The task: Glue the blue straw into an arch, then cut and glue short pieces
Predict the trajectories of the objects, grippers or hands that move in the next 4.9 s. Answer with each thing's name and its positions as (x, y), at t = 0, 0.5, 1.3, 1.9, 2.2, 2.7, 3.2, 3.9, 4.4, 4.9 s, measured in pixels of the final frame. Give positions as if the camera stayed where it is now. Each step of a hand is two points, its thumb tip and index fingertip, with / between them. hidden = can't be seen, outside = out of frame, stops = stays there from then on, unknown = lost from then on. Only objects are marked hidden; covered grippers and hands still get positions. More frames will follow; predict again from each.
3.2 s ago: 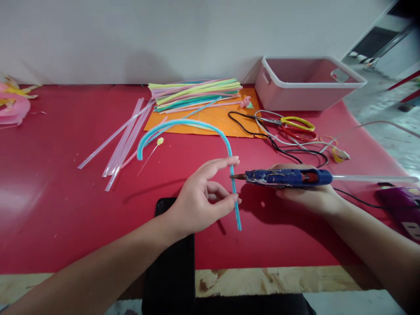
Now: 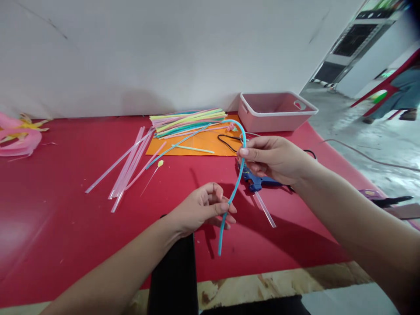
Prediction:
curved blue straw: (243, 164) (240, 159) (234, 146) (230, 156) (231, 158) (214, 153) (206, 137) (209, 140) (210, 148) (211, 146)
blue hot glue gun: (252, 179) (252, 179) (252, 179) (252, 179) (252, 179) (252, 179) (251, 178) (272, 195) (268, 199) (266, 200)
left hand: (236, 205)/(220, 201) (231, 205)/(221, 197) (231, 198)/(219, 191) (237, 215)/(238, 200) (238, 217)/(233, 193) (229, 198)/(222, 175) (226, 198)/(217, 177) (230, 205)/(223, 177) (234, 207)/(226, 177) (236, 209)/(225, 178)
right hand: (237, 153)/(245, 157) (234, 140)/(241, 145) (231, 123)/(236, 132) (226, 131)/(229, 136) (229, 138)/(231, 141) (253, 168)/(249, 163) (267, 187)/(255, 175) (261, 202)/(256, 201) (259, 207)/(257, 207) (259, 209)/(257, 207)

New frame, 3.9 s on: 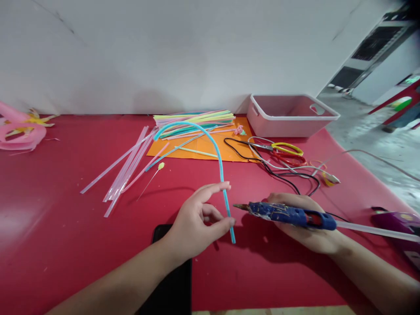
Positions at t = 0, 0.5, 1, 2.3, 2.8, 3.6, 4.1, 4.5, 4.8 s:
curved blue straw: (215, 144) (216, 152) (217, 150) (219, 156) (220, 156) (221, 157) (221, 158) stops
blue hot glue gun: (287, 214) (283, 219) (279, 219) (283, 222) (282, 222) (282, 219) stops
left hand: (235, 221)/(228, 186) (240, 225)/(232, 187) (242, 227)/(231, 187) (243, 231)/(234, 187) (244, 233)/(236, 189) stops

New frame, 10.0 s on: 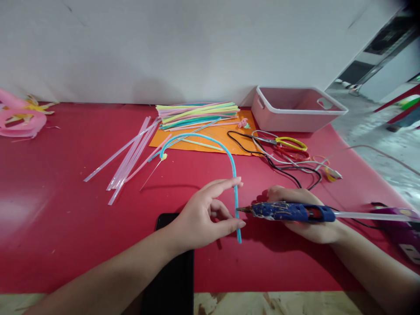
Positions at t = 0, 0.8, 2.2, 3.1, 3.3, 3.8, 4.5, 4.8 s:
right hand: (281, 219)/(272, 216) (275, 221)/(272, 218) (274, 220)/(268, 215) (272, 219)/(268, 213) (275, 217)/(267, 212) (272, 215)/(268, 213) (271, 215)/(266, 211) (273, 212)/(265, 208)

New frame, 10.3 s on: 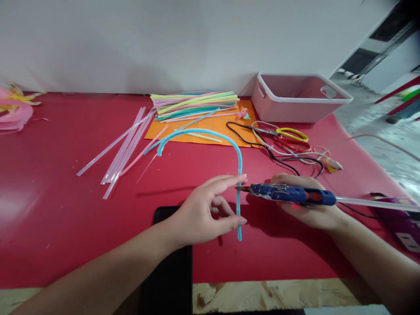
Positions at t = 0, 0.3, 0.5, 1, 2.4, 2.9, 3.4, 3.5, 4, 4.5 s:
blue hot glue gun: (290, 193) (292, 194) (331, 194) (316, 200) (293, 203) (294, 205) (297, 206) (298, 206) (308, 209) (298, 210)
left hand: (246, 224)/(247, 178) (247, 221)/(245, 174) (247, 219)/(241, 167) (248, 219)/(243, 171) (248, 222)/(246, 171) (251, 227)/(248, 174) (252, 232)/(252, 180) (252, 233)/(252, 181) (251, 225)/(246, 175) (253, 228)/(242, 175)
right hand: (273, 200)/(270, 196) (277, 199)/(272, 195) (290, 192)/(291, 189) (290, 201)/(287, 200) (277, 208)/(274, 205) (278, 208)/(275, 201) (284, 206)/(279, 199) (284, 205)/(279, 199) (289, 209)/(282, 196) (284, 215)/(277, 205)

